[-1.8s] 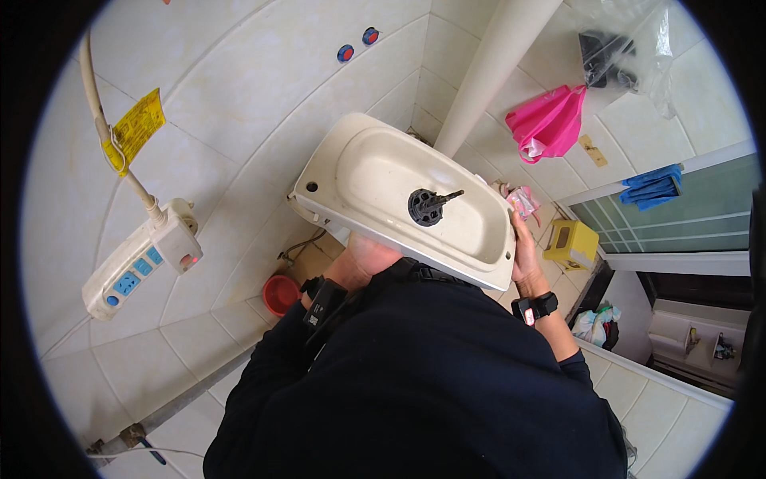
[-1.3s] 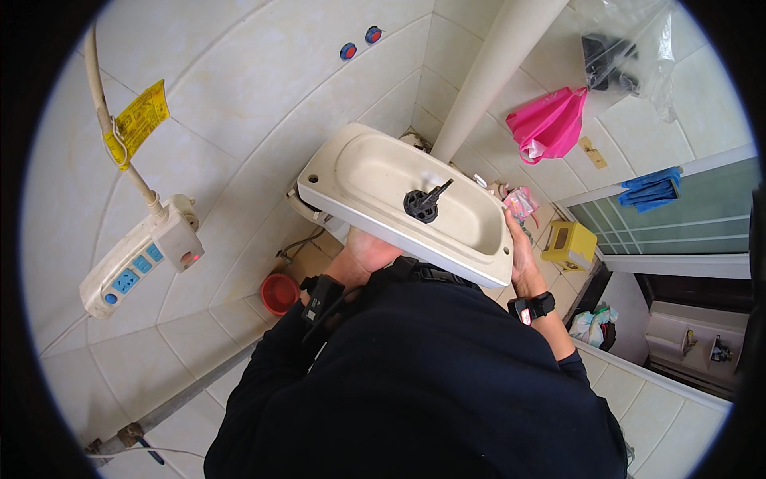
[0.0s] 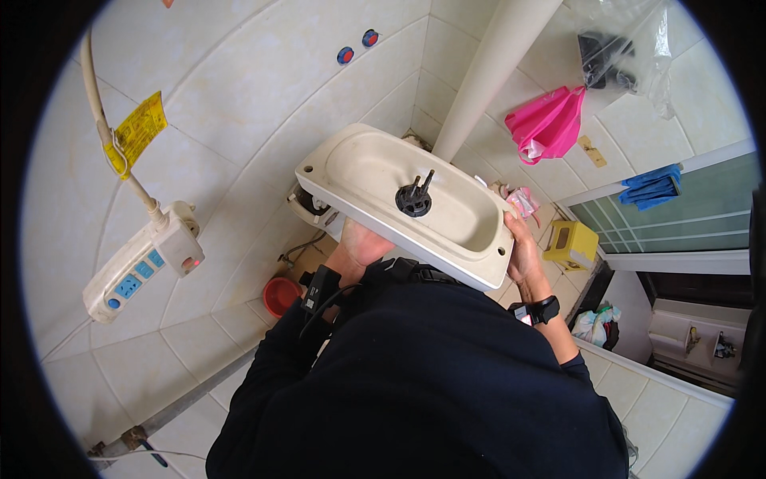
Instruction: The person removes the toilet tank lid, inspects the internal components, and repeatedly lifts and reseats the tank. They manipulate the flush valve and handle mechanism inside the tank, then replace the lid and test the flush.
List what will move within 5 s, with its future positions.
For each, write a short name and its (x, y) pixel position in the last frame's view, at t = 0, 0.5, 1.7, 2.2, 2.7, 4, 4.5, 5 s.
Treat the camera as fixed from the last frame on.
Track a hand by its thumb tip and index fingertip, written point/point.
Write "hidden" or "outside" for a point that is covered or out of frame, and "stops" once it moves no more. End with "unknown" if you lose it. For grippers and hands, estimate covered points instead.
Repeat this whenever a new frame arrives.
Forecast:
white ceramic toilet tank lid: (406, 205) (406, 203) (425, 239) (405, 238) (389, 225) (368, 223) (345, 193) (338, 178)
left hand: (368, 185)/(404, 176) (372, 187)/(407, 179) (321, 190)/(352, 193) (305, 228)/(327, 227) (300, 248)/(321, 244) (316, 242)/(314, 248) (303, 223)/(296, 225) (297, 208)/(287, 210)
right hand: (507, 211)/(493, 200) (508, 212)/(492, 201) (507, 249)/(493, 230) (490, 217)/(471, 221) (463, 189)/(444, 196) (426, 191)/(425, 196) (402, 157)/(405, 159) (391, 142)/(394, 145)

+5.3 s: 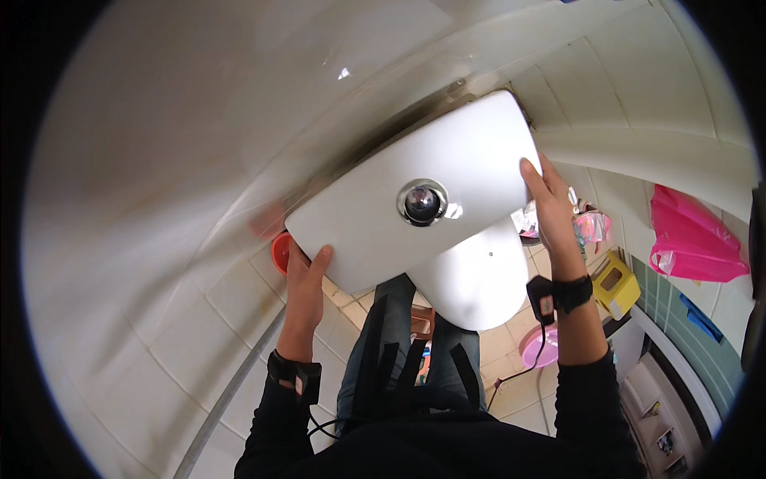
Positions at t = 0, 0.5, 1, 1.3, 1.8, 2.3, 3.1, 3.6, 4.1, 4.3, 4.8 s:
white ceramic toilet tank lid: (415, 195) (412, 182) (407, 179) (407, 178) (408, 178) (407, 176) (416, 180) (400, 169) stops
left hand: (329, 245)/(317, 225) (336, 235)/(324, 216) (335, 227)/(321, 211) (334, 217)/(316, 205) (338, 215)/(321, 206) (323, 203)/(323, 197) (329, 220)/(334, 207) (298, 195)/(307, 185) (305, 196)/(319, 184) (306, 196)/(313, 189) (295, 192)/(291, 186)
right hand: (525, 161)/(518, 150) (504, 145)/(507, 138) (494, 143)/(505, 134) (487, 145)/(502, 136) (482, 143)/(500, 134) (485, 143)/(498, 136) (482, 140)/(493, 129) (468, 219)/(476, 198) (385, 262)/(417, 226) (412, 267)/(423, 243) (485, 256)/(488, 252)

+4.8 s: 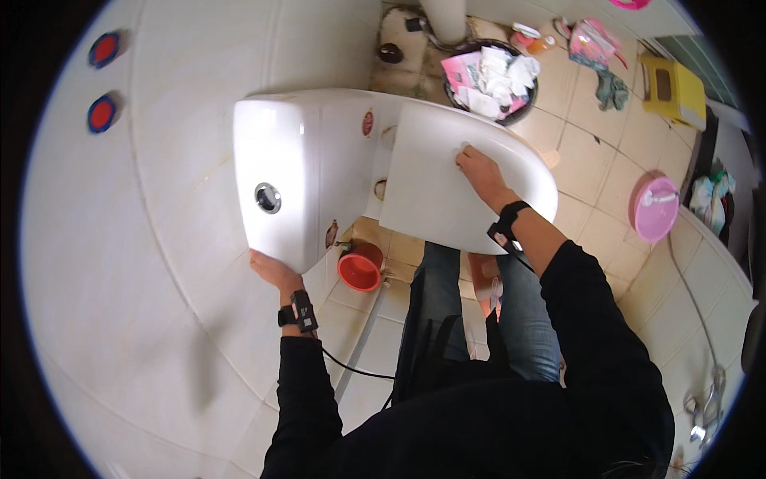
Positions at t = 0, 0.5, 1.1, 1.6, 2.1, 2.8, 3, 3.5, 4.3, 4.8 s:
small metal ring: (460, 150) (520, 181) (705, 336) (690, 444) hidden hidden hidden hidden hidden hidden
left hand: (251, 249)/(258, 243) (301, 263)/(299, 255) (499, 161)/(502, 153) (690, 166)/(677, 155) (734, 204)/(725, 203) unknown
right hand: (462, 167)/(461, 162) (528, 185)/(519, 183) (702, 340)/(702, 332) (688, 446)/(690, 443) unknown

